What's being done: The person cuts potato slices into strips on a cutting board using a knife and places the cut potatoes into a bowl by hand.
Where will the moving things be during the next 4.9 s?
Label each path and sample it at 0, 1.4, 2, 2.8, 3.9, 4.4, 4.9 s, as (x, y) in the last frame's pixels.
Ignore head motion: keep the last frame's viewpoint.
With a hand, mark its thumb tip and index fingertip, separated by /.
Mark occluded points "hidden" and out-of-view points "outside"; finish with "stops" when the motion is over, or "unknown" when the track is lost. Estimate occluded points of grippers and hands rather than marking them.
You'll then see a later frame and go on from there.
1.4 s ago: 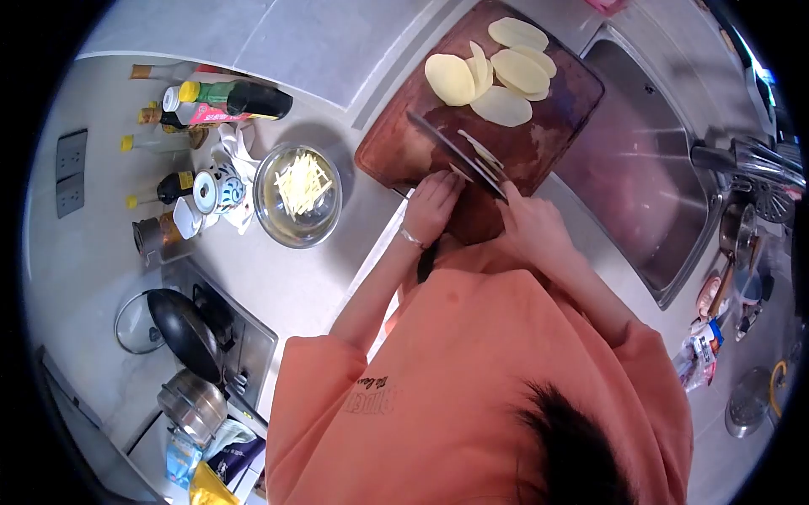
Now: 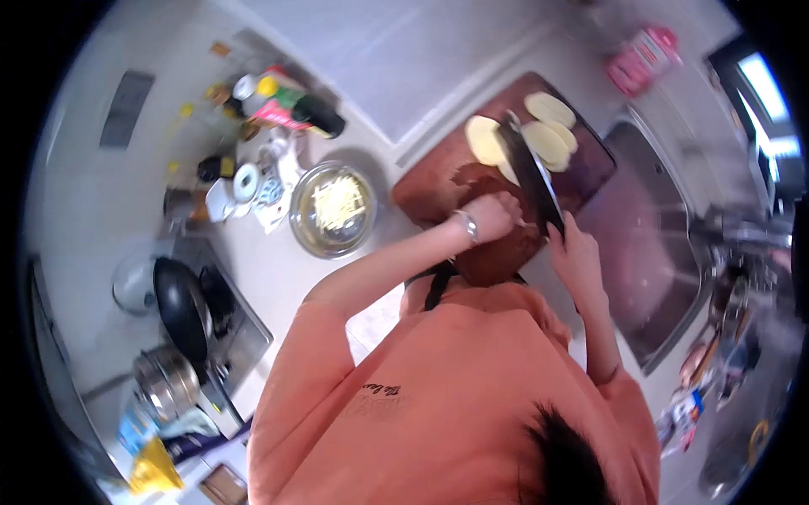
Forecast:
cleaver with patterned blade: (533, 183) (345, 237) (344, 246) (520, 238) (522, 224) (504, 227) (498, 224)
first bunch of potato strips: (521, 220) (335, 204) (344, 198) hidden hidden hidden hidden
narrow potato slice: (514, 122) (514, 122) (514, 122) (514, 122) (498, 218) (488, 220) (490, 220)
left hand: (505, 223)/(505, 216) (331, 224)/(333, 213) (342, 201)/(345, 189) (444, 178)/(448, 160) (483, 237)/(493, 224) stops
right hand: (550, 228)/(556, 222) (380, 218)/(365, 210) (382, 221)/(364, 214) (570, 269)/(561, 246) (555, 265)/(557, 248) (549, 277)/(544, 250) (540, 270)/(540, 258)

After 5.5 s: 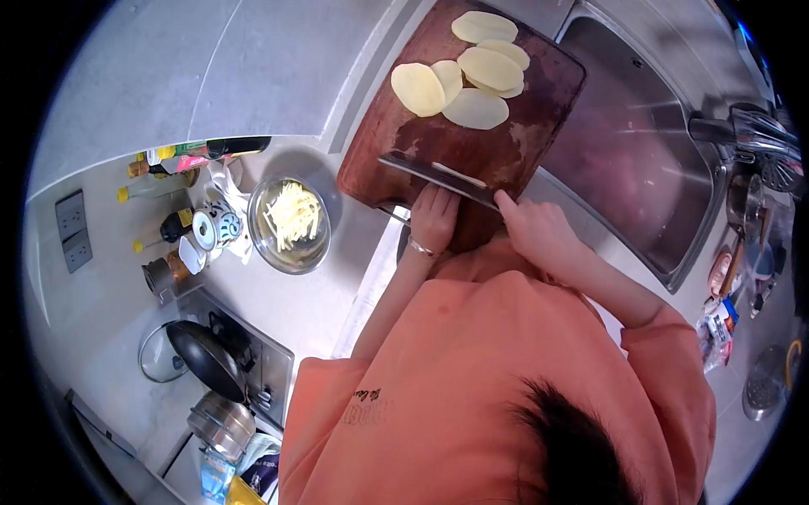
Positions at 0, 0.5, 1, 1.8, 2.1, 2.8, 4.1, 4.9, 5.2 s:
cleaver with patterned blade: (446, 182) (446, 182) (458, 182) (475, 153) (497, 139) (474, 191) (457, 185) (454, 181) (454, 161)
large oval potato slice stack: (417, 90) (417, 90) (417, 90) (417, 90) (423, 90) (377, 175) (455, 191) (450, 188) (448, 184)
left hand: (453, 205)/(456, 187) (453, 206)/(454, 189) (451, 203)/(454, 182) (439, 188)/(442, 172) (418, 91)/(423, 58) (371, 189)/(349, 172) (475, 201)/(453, 179) stops
right hand: (513, 223)/(507, 203) (509, 220)/(506, 207) (518, 223)/(519, 211) (521, 197)/(528, 189) (536, 191)/(544, 185) (522, 226)/(528, 218) (524, 230)/(521, 211) (514, 225)/(511, 203) (500, 212)/(505, 192)

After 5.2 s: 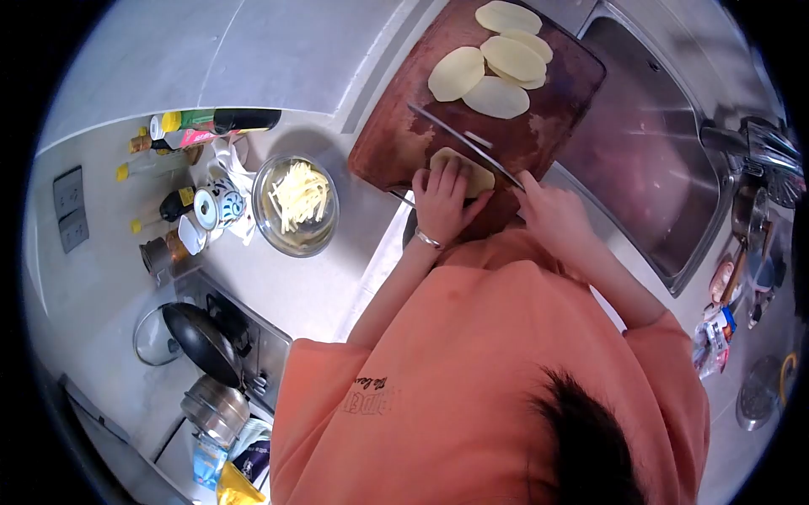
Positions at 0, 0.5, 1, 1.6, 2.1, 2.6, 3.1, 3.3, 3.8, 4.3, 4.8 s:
cleaver with patterned blade: (473, 148) (473, 142) (472, 139) (472, 159) (468, 151) (462, 145) (456, 148) (468, 169) (466, 161) (454, 163) (457, 153)
left hand: (487, 190)/(466, 165) (486, 193)/(464, 167) (484, 194)/(463, 170) (480, 196)/(461, 173) (478, 197)/(461, 174) (479, 198)/(460, 176) (479, 200)/(460, 177) (478, 200)/(460, 179) (476, 203)/(459, 183) stops
right hand: (517, 202)/(523, 182) (517, 193)/(521, 181) (511, 192)/(517, 182) (516, 205)/(523, 192) (512, 199)/(519, 186) (506, 194)/(512, 183) (499, 198)/(505, 183) (512, 216)/(517, 201) (505, 207)/(511, 193) (492, 206)/(493, 192) (492, 199)/(493, 184)

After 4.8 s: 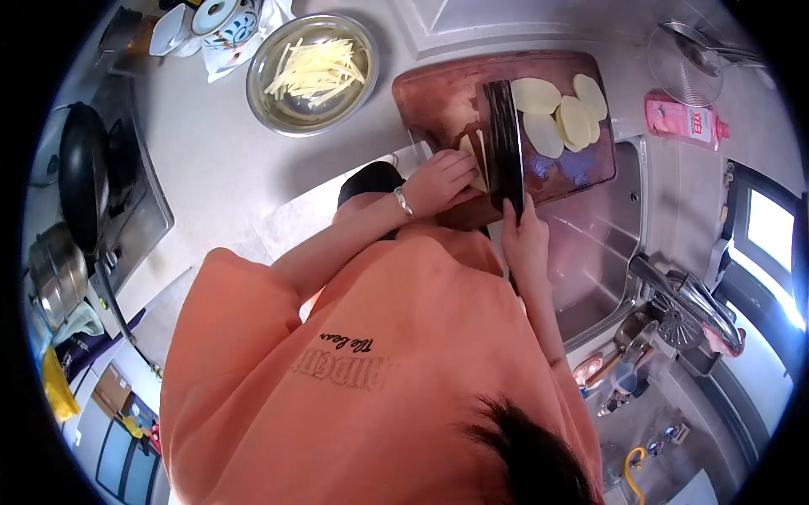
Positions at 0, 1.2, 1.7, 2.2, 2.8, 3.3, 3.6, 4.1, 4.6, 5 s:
cleaver with patterned blade: (506, 149) (484, 140) (477, 151) (480, 161) (480, 161) (478, 157) (472, 153) (476, 163) (501, 153) (488, 161)
large oval potato slice stack: (474, 160) (480, 162) (491, 158) (492, 160) (493, 158) (493, 157) (493, 158) (494, 158) (505, 153) (505, 153)
left hand: (472, 193)/(472, 173) (469, 192)/(469, 177) (468, 191)/(471, 176) (468, 193)/(469, 177) (467, 196)/(469, 177) (451, 191)/(465, 179) (451, 192)/(466, 179) (449, 192)/(466, 180) (448, 193)/(466, 179) (454, 190)/(473, 175)
right hand: (508, 201)/(512, 191) (486, 205)/(502, 198) (488, 211)/(499, 207) (494, 225)/(504, 221) (496, 222)/(505, 218) (493, 217)/(504, 217) (485, 209)/(496, 208) (489, 220)/(498, 219) (518, 208)/(526, 205) (506, 218)/(515, 219)

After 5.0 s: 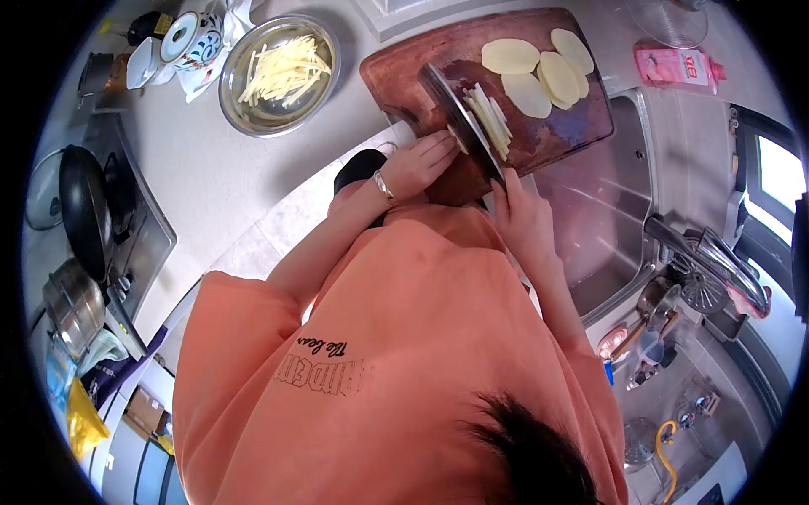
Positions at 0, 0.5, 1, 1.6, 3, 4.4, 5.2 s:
cleaver with patterned blade: (468, 129) (462, 130) (470, 129) (499, 114) (562, 114) (560, 122) (557, 119)
large oval potato slice stack: (488, 121) (488, 121) (488, 121) (483, 141) (502, 143) (491, 141) (467, 86)
left hand: (439, 165)/(456, 147) (439, 166)/(457, 146) (441, 165)/(459, 145) (456, 158)/(473, 141) (491, 145)/(514, 127) (466, 139)/(501, 121) (442, 98)/(443, 81)
right hand: (497, 187)/(506, 186) (491, 189)/(500, 185) (497, 189)/(507, 189) (519, 171)/(528, 171) (572, 172)/(581, 178) (567, 178)/(575, 183) (567, 177)/(574, 184)

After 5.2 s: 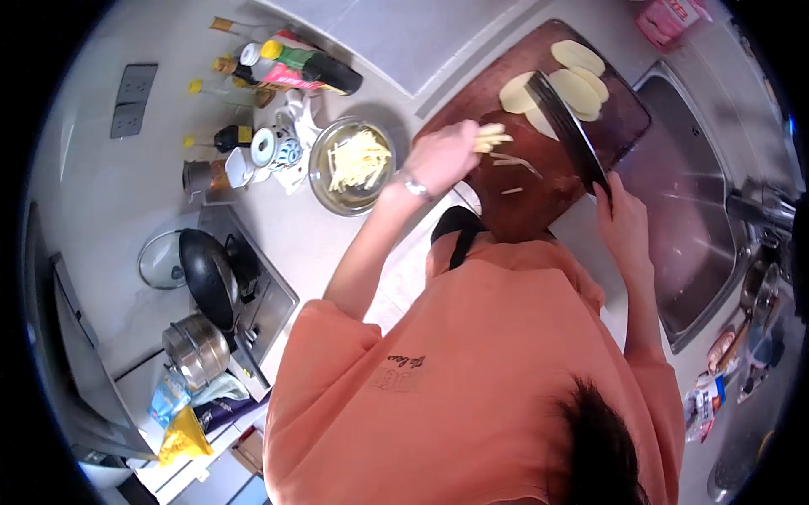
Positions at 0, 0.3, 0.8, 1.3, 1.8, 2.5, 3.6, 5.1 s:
cleaver with patterned blade: (571, 136) (562, 134) (564, 141) (569, 144) (554, 143) (369, 196) (563, 191) (618, 189)
large oval potato slice stack: (490, 138) (359, 159) stops
oval potato slice: (517, 92) (517, 92) (517, 92) (517, 92) (517, 92) (517, 92) (527, 90) (545, 143)
thin pale potato slice: (541, 121) (541, 121) (541, 121) (541, 121) (541, 121) (541, 121) (541, 121) (552, 152)
few thin potato strips: (513, 163) (513, 163) (521, 165) (523, 182) (491, 170) hidden hidden hidden
left hand: (471, 157)/(466, 143) (350, 175)/(337, 163) (501, 162)/(500, 151) (502, 186)/(503, 181) (472, 178)/(470, 172) (351, 208)/(347, 188) (508, 114)/(502, 94) (539, 164)/(550, 127)
right hand: (600, 188)/(609, 192) (593, 185)/(604, 188) (596, 192)/(604, 192) (597, 193)/(605, 192) (587, 193)/(594, 192) (413, 187)/(400, 174) (612, 235)/(611, 211) (643, 245)/(654, 227)

